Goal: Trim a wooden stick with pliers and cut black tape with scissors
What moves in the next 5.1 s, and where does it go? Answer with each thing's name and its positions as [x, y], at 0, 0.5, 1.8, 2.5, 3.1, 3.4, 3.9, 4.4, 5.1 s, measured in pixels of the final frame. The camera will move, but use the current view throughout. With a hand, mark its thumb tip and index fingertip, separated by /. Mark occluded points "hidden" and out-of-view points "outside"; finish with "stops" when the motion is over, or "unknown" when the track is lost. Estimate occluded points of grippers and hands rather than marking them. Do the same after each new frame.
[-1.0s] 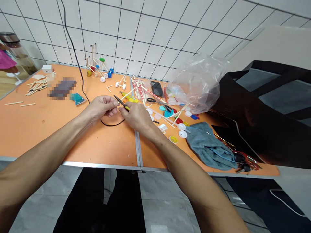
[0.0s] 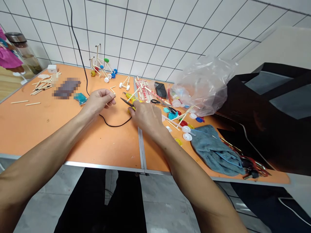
yellow-handled pliers: [132, 106] [122, 119] [124, 139] stops
wooden stick offcut: [134, 95] hidden [144, 92] [155, 95] stops
black tape strip: [160, 124] [160, 124] [160, 124] [160, 124] [160, 124] [148, 116] [144, 104] [130, 106] [125, 106]
left hand: [118, 96]/[113, 99] [118, 96]/[111, 98] [117, 103]/[115, 102] [115, 103]/[113, 100] [119, 103]/[113, 103] [118, 104]/[114, 103] [117, 107]/[121, 105] [122, 108]/[124, 107] [121, 101]/[116, 104]
right hand: [129, 107]/[132, 108] [125, 121]/[125, 123] [136, 100]/[134, 107] [165, 105]/[164, 106] [150, 114]/[146, 114] [150, 115]/[146, 114] [144, 105]/[145, 105] [129, 108]/[131, 109] [121, 102]/[125, 106]

